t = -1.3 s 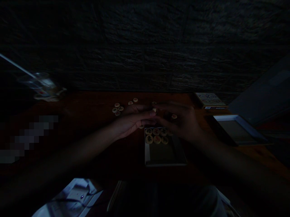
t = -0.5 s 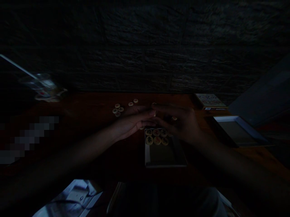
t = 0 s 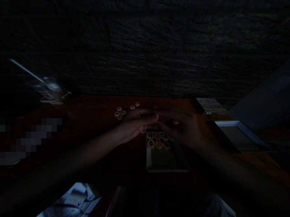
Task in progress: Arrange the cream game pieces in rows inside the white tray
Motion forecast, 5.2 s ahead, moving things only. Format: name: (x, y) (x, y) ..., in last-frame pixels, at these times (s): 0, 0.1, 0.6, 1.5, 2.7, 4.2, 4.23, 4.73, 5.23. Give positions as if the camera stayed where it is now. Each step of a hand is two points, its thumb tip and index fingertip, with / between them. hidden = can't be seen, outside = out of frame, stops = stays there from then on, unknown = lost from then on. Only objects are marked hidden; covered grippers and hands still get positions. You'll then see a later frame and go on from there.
left hand: (159, 118)/(160, 115) (158, 117)/(159, 113) (157, 115)/(156, 109) (159, 116)/(158, 113) (160, 121)/(160, 111) (160, 121)/(160, 111) (160, 120)/(160, 111) (157, 112)/(159, 116) (156, 112)/(157, 116)
right hand: (157, 124)/(152, 113) (157, 123)/(152, 113) (157, 116)/(155, 112) (156, 115)/(155, 117) (156, 118)/(156, 116) (155, 118)/(155, 113) (156, 118)/(155, 112) (159, 118)/(154, 111) (161, 121)/(158, 114)

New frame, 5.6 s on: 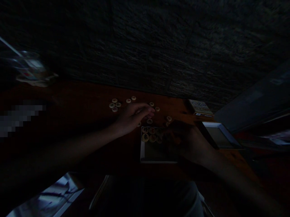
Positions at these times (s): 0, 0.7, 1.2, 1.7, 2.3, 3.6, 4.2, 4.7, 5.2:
round cream game piece with red character: (128, 101) (128, 101) (128, 101) (128, 101) (127, 105) (153, 111) stops
left hand: (152, 107)/(155, 112) (153, 107)/(155, 112) (134, 90)/(138, 93) (123, 88)/(126, 87) (131, 103)/(134, 102) (156, 113)/(157, 106) (155, 113)/(155, 110) (156, 111)/(156, 108) (156, 115)/(156, 108)
right hand: (169, 141)/(162, 136) (168, 141)/(162, 137) (172, 94)/(169, 96) (169, 106)/(165, 105) (168, 106)/(164, 105) (153, 110)/(151, 110) (152, 110)/(152, 112) stops

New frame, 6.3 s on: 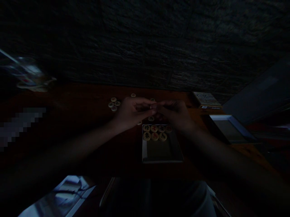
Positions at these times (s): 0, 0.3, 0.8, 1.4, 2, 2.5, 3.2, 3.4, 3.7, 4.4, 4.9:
left hand: (157, 113)/(157, 105) (155, 104)/(155, 100) (158, 111)/(158, 102) (157, 105)/(156, 99) (159, 113)/(158, 103) (157, 104)/(156, 98) (157, 104)/(157, 108) (156, 105)/(158, 109) (156, 103)/(158, 107) (158, 106)/(159, 106) (157, 106)/(159, 107)
right hand: (152, 106)/(152, 109) (152, 108)/(150, 105) (153, 106)/(153, 107) (154, 106)/(153, 104) (152, 107)/(154, 108) (154, 106)/(152, 103) (153, 112)/(152, 103) (153, 111)/(152, 102) (154, 113)/(150, 103) stops

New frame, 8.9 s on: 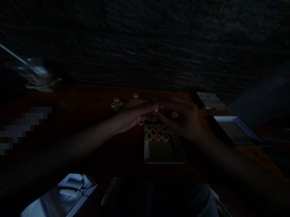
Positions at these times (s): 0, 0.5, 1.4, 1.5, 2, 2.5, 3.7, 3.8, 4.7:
left hand: (159, 105)/(161, 109) (159, 109)/(162, 106) (160, 108)/(158, 101) (161, 108)/(159, 102) (159, 110)/(159, 104) (155, 110)/(157, 105) (159, 107)/(159, 103) stops
right hand: (157, 115)/(152, 105) (156, 116)/(153, 103) (156, 109)/(156, 101) (156, 108)/(156, 103) (156, 108)/(157, 107) (161, 106)/(159, 105) (156, 109)/(156, 107) stops

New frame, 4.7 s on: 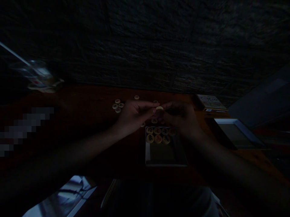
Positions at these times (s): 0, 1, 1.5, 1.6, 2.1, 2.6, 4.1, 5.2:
left hand: (160, 110)/(160, 105) (160, 108)/(159, 102) (161, 115)/(160, 104) (162, 116)/(160, 106) (160, 110)/(159, 101) (159, 104)/(161, 108) (154, 101)/(159, 107) (153, 105)/(158, 106)
right hand: (156, 112)/(158, 110) (161, 106)/(159, 107) (160, 108)/(159, 107) (158, 109)/(159, 108) (159, 111)/(156, 104) (159, 114)/(157, 103) (183, 144)/(175, 140) (182, 144)/(171, 140)

